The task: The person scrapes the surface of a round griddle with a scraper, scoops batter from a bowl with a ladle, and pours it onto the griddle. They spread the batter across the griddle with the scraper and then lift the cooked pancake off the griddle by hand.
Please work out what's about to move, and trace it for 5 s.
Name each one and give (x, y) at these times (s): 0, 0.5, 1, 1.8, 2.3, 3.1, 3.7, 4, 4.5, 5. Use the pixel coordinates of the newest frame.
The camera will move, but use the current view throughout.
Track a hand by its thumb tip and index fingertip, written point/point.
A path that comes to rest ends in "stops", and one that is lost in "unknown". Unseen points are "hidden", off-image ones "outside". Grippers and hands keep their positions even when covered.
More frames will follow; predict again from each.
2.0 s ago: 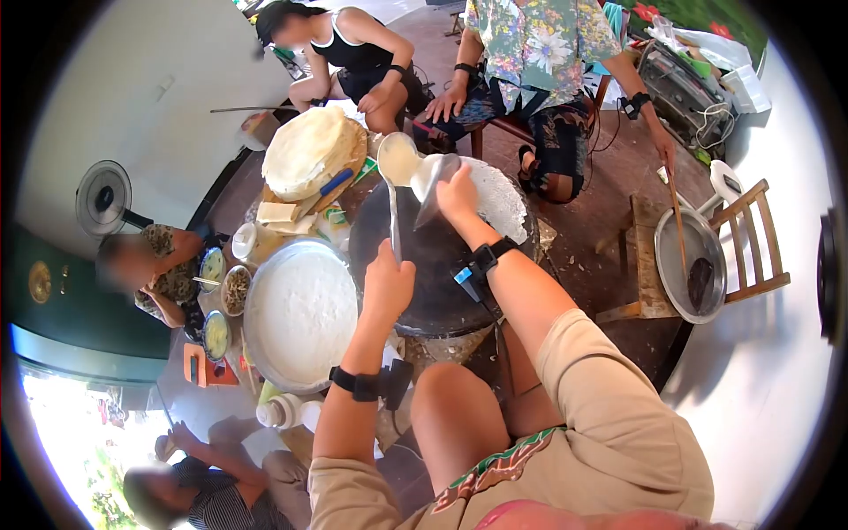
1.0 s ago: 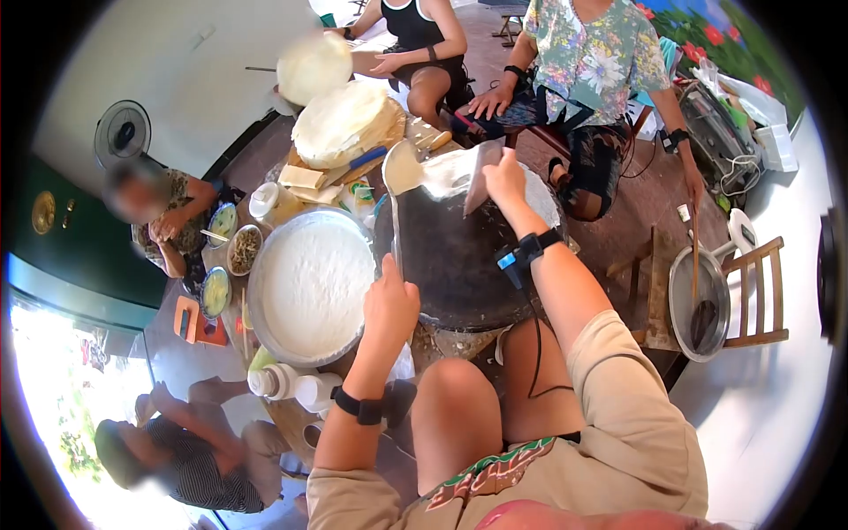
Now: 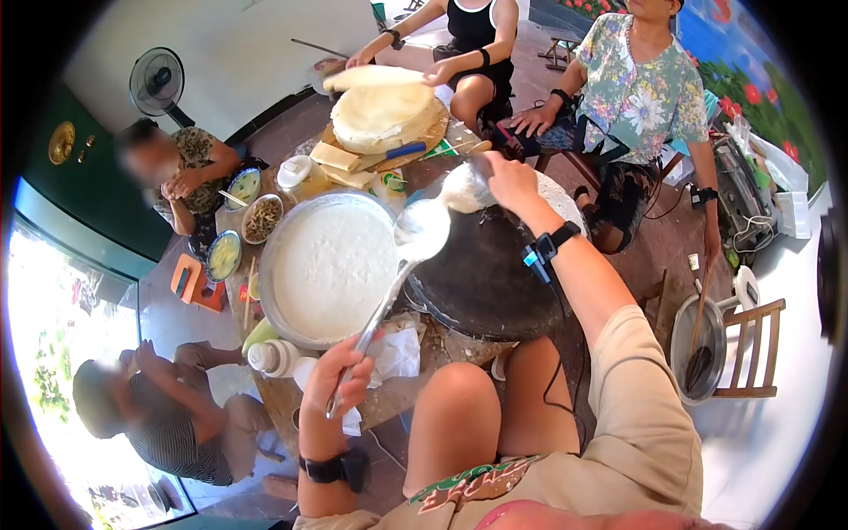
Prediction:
long-handled metal ladle: (405, 269) (422, 310) (361, 235) (332, 312) stops
flat dark batter scraper: (481, 172) (450, 196) (446, 214) (438, 190) (429, 203) (456, 279) (456, 273) (439, 277) (452, 285) (471, 295)
left hand: (354, 354)/(378, 334) (366, 426)/(374, 389) (288, 430)/(307, 372) (335, 377)/(338, 361) (337, 382)/(318, 369) (459, 432)/(490, 433) (451, 433)/(483, 436) (456, 433)/(487, 436) (469, 432)/(496, 433) (470, 432)/(498, 433)
right hand: (495, 171)/(491, 158) (476, 202)/(461, 190) (471, 214)/(458, 204) (459, 189)/(449, 184) (456, 201)/(444, 199) (481, 265)/(472, 262) (489, 257)/(476, 257) (468, 262)/(459, 263) (481, 269)/(471, 269) (494, 279)/(483, 277)

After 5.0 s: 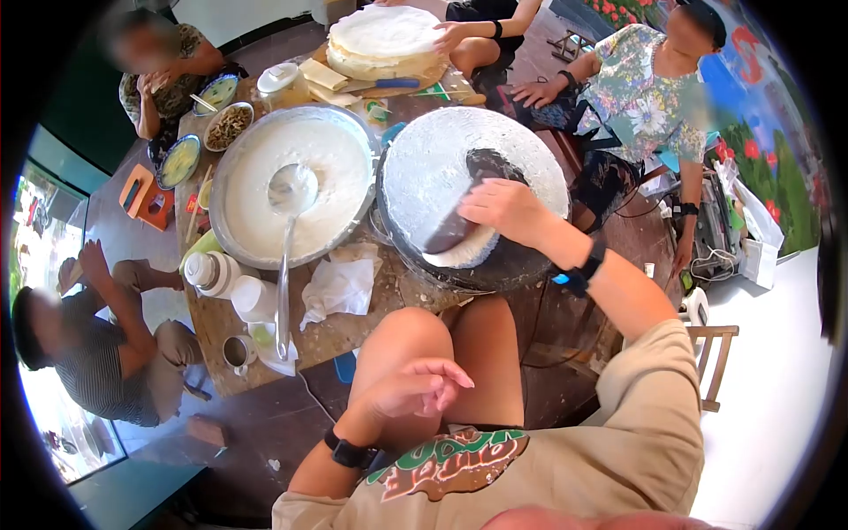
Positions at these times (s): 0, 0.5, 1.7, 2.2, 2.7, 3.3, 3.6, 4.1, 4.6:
flat dark batter scraper: (452, 228) (477, 239) (542, 206) (538, 222) (550, 190) (569, 220) (542, 222) (531, 155) (470, 118)
right hand: (480, 216)/(469, 211) (497, 226)/(488, 222) (551, 196)/(543, 194) (544, 208)/(538, 205) (558, 181)/(552, 179) (575, 235)/(586, 221) (547, 198)/(561, 191) (524, 141)/(538, 135) (483, 128)/(484, 112)

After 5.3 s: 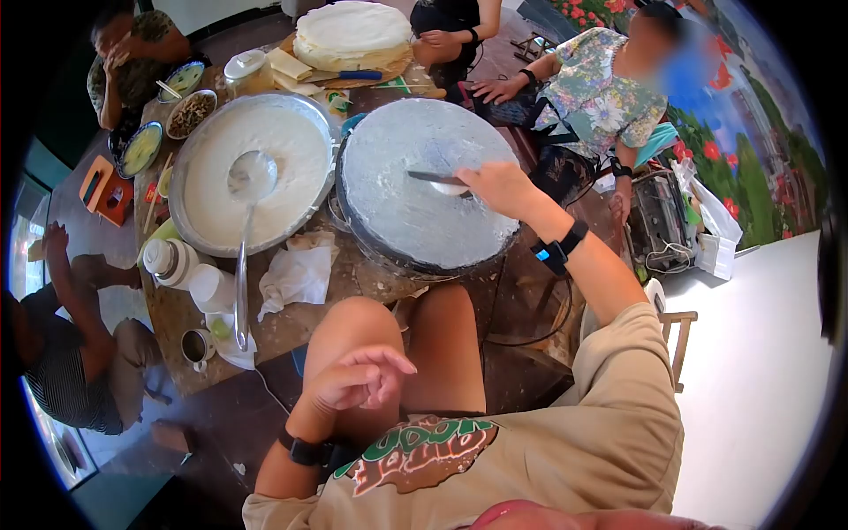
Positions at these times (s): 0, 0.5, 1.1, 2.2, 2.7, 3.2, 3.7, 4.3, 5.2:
flat dark batter scraper: (440, 178) (504, 192) (383, 89) (276, 129) (396, 128) (453, 285) (495, 257) (525, 250) (582, 365)
left hand: (374, 370)/(410, 369) (361, 378)/(400, 378) (341, 372)/(381, 372) (327, 381)/(368, 386) (323, 386)/(365, 384) (343, 392)/(379, 382) (357, 386)/(387, 373) (340, 388)/(372, 375) (322, 389)/(353, 379)
right hand: (476, 184)/(465, 174) (505, 206)/(515, 198) (384, 96)/(398, 93) (284, 139)/(294, 133) (424, 155)/(424, 132) (471, 301)/(466, 293) (505, 257)/(502, 257) (536, 270)/(534, 250) (601, 360)/(590, 345)

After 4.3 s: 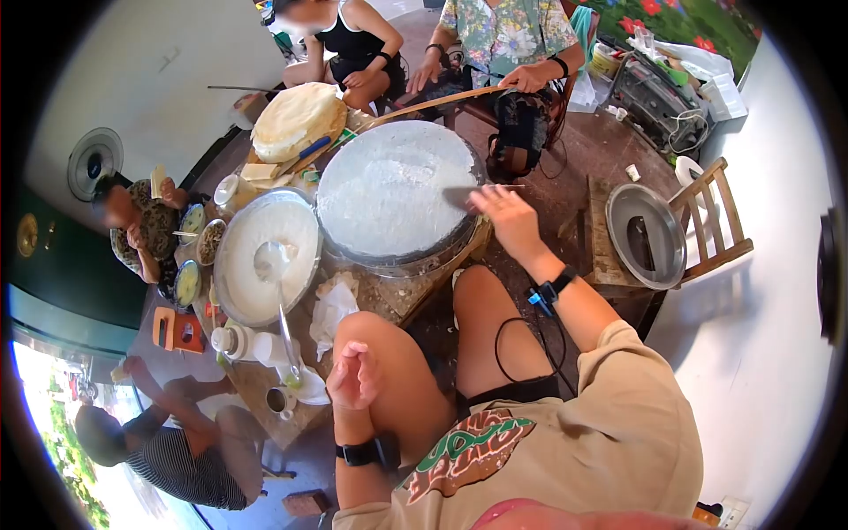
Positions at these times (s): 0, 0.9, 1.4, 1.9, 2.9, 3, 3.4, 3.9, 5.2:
flat dark batter scraper: (470, 197) (582, 268) (473, 303) (465, 295) (468, 301) (464, 293) (474, 304) stops
left hand: (336, 364)/(359, 348) (327, 370)/(346, 355) (338, 401)/(359, 375) (282, 458)/(434, 345) (387, 471)/(587, 406) (386, 432)/(516, 381) (329, 319)/(350, 304) (410, 330)/(408, 344) (418, 339)/(416, 327)
right hand: (493, 207)/(478, 193) (597, 253)/(579, 244) (477, 293)/(460, 297) (466, 295)/(455, 303) (473, 288)/(462, 297) stops

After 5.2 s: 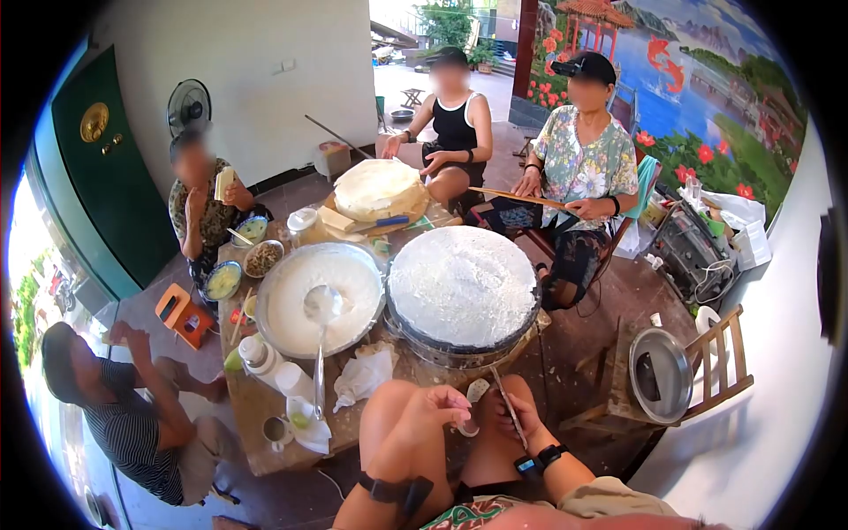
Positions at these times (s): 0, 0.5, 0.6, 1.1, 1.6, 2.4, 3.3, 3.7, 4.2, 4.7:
left hand: (464, 416)/(465, 406) (463, 409)/(468, 395) (462, 407)/(467, 395) (463, 405)/(469, 395) (463, 399)/(464, 395) (473, 417)/(477, 404) (482, 413)/(466, 417) (476, 407)/(470, 406) (472, 401)/(477, 391) (479, 407)/(480, 404)

